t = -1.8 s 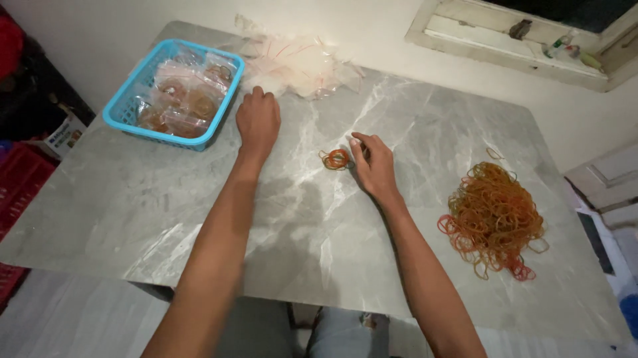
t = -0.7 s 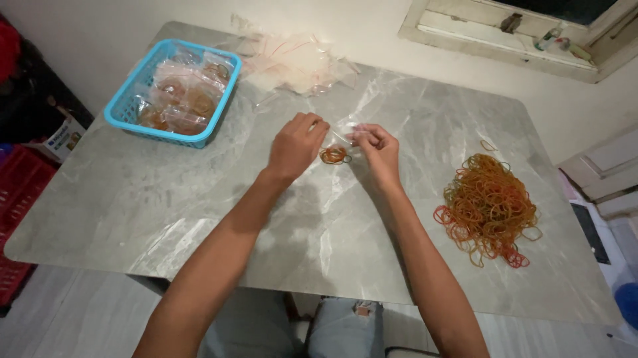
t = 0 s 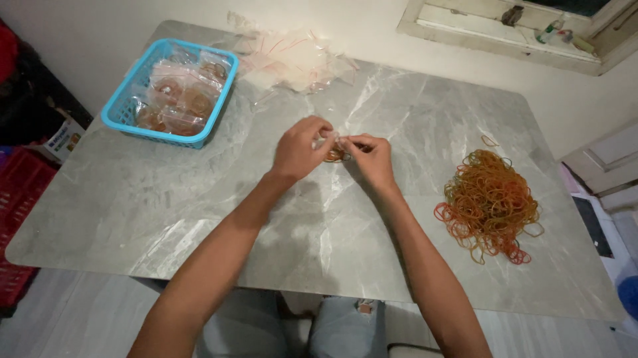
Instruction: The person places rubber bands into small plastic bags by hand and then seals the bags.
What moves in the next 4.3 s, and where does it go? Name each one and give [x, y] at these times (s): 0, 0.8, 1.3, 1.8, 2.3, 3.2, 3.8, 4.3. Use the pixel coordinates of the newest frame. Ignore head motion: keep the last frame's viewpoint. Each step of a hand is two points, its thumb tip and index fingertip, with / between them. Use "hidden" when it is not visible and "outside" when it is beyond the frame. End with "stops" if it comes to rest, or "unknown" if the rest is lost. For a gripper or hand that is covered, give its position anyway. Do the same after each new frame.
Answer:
small clear plastic zip bag: [334, 141] [340, 142] [351, 143] [340, 141] [342, 145] [309, 122] [320, 129] [316, 130]
left hand: [333, 138]/[331, 129] [335, 138]/[334, 138] [340, 159]/[351, 115] [340, 152]/[343, 124] [341, 154]/[345, 133] [322, 130]/[312, 109] [324, 137]/[322, 115] [323, 138]/[322, 117]
right hand: [337, 142]/[339, 138] [348, 136]/[352, 134] [352, 137]/[359, 132] [343, 137]/[340, 133] [340, 145]/[340, 141] [350, 152]/[337, 135] [341, 156]/[327, 141] [344, 145]/[349, 128]

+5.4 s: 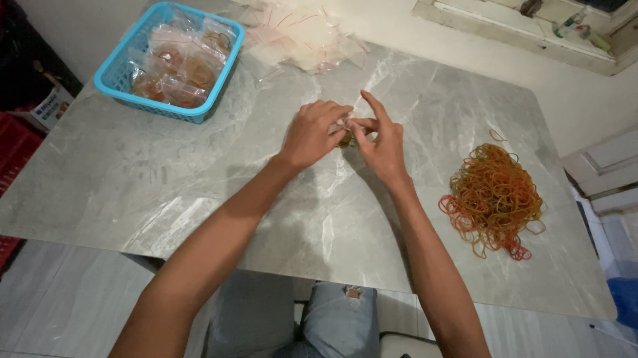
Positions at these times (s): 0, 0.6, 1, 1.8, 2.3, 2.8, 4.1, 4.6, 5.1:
small clear plastic zip bag: [343, 123] [318, 106] [318, 106] [340, 116] [348, 125] [347, 129] [324, 110] [330, 115] [337, 123]
orange rubber band: hidden [342, 131] [342, 133] [351, 120] [350, 124] hidden hidden hidden hidden
dark green rubber band: hidden hidden hidden hidden hidden hidden [350, 136] [360, 120] [349, 123]
left hand: [343, 135]/[351, 113] [337, 111]/[333, 91] [334, 111]/[331, 91] [335, 131]/[344, 107] [347, 138]/[356, 115] [348, 137]/[357, 118] [336, 120]/[337, 98] [331, 124]/[339, 103] [337, 135]/[346, 113]
right hand: [351, 124]/[361, 91] [348, 135]/[348, 129] [348, 138]/[350, 134] [355, 120]/[359, 117] [353, 126]/[356, 119] [342, 135]/[342, 141] [360, 140]/[352, 129] [367, 124]/[368, 117] [361, 125]/[363, 117]

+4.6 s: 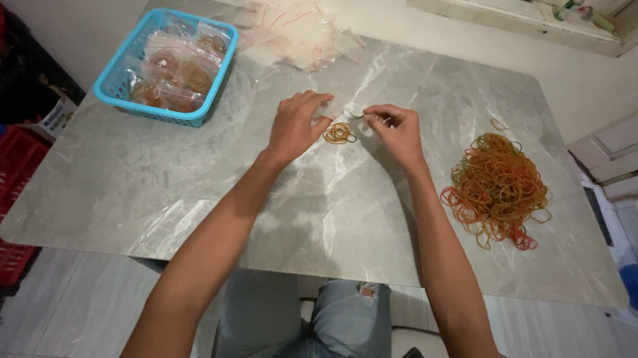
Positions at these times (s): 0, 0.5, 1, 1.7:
dark green rubber band: [356, 115] [346, 119] [337, 118] [320, 108]
left hand: [328, 121]/[334, 100] [335, 132]/[342, 109] [339, 130]/[345, 106] [334, 110]/[330, 95]
right hand: [363, 119]/[364, 111] [358, 120]/[359, 112] [353, 114]/[346, 115] [412, 310]/[405, 302]

